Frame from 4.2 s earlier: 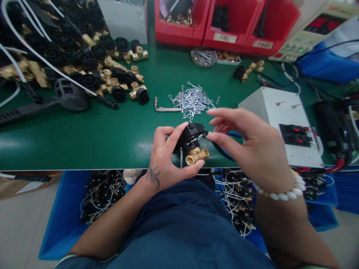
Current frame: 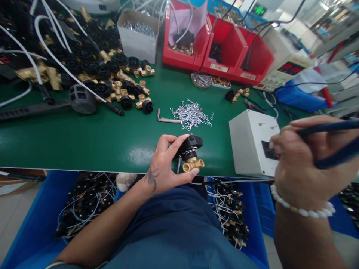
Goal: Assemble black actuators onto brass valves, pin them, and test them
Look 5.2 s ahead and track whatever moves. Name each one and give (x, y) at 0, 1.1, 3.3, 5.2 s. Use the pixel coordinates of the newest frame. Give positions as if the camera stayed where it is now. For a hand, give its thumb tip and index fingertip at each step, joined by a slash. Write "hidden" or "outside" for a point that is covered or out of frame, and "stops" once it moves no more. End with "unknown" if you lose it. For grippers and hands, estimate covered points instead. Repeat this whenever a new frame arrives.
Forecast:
left hand: (193, 168)/(190, 136) (193, 168)/(188, 136) (167, 178)/(169, 170) unknown

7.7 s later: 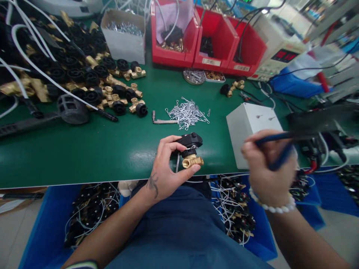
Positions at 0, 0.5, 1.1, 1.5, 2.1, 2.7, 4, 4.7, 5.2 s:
blue-handled pliers: (292, 138) (223, 151) (213, 155) (219, 152) (211, 155) (308, 138) (212, 156) (216, 158) (229, 152)
right hand: (244, 143)/(243, 134) (223, 153)/(222, 149) (223, 152)/(221, 146) (226, 152)/(222, 146) (228, 148)/(225, 143) (244, 139)/(243, 132) (223, 155)/(217, 153) (198, 167)/(192, 154) (228, 154)/(222, 146)

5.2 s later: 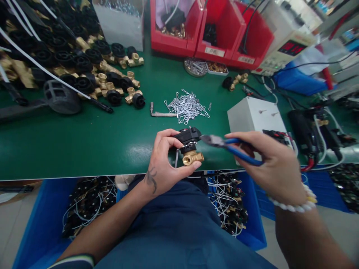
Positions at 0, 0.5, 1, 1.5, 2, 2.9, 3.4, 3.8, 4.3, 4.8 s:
blue-handled pliers: (231, 146) (224, 149) (219, 151) (256, 138) (209, 159) (215, 147) (294, 129) (296, 131) (217, 146) (278, 134)

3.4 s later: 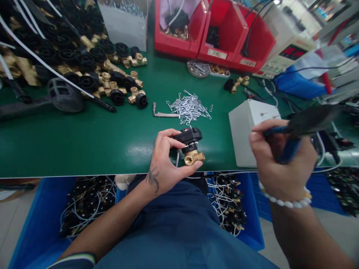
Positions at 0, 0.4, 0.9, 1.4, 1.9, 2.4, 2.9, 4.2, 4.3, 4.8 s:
blue-handled pliers: (294, 132) (296, 134) (218, 148) (279, 136) (214, 148) (292, 141) (208, 149) (237, 147) (204, 153) (273, 133)
right hand: (240, 139)/(237, 134) (247, 135)/(246, 131) (229, 146)/(222, 144) (239, 138)/(236, 136) (225, 145)/(219, 143) (241, 139)/(236, 136) (225, 146)/(217, 145) (231, 145)/(225, 142) (224, 151)/(216, 149) (237, 139)/(234, 134)

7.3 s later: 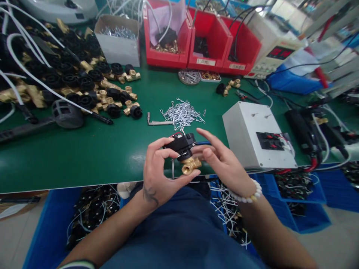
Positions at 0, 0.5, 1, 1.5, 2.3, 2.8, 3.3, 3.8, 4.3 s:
black actuator with brass valve: (184, 152) (199, 153) (199, 154) (196, 149) (184, 148) (184, 148) (184, 148) (182, 144) (181, 143)
left hand: (197, 169)/(179, 155) (192, 159)/(194, 160) (193, 159)/(194, 161) (191, 153)/(181, 135) (178, 137)/(180, 140) (189, 152)/(178, 136) (192, 158)/(178, 137) (171, 135)/(181, 136) (169, 133)/(181, 135)
right hand: (196, 151)/(194, 131) (204, 153)/(200, 130) (205, 152)/(202, 136) (203, 147)/(196, 131) (250, 109)/(249, 105) (253, 105)/(250, 106) stops

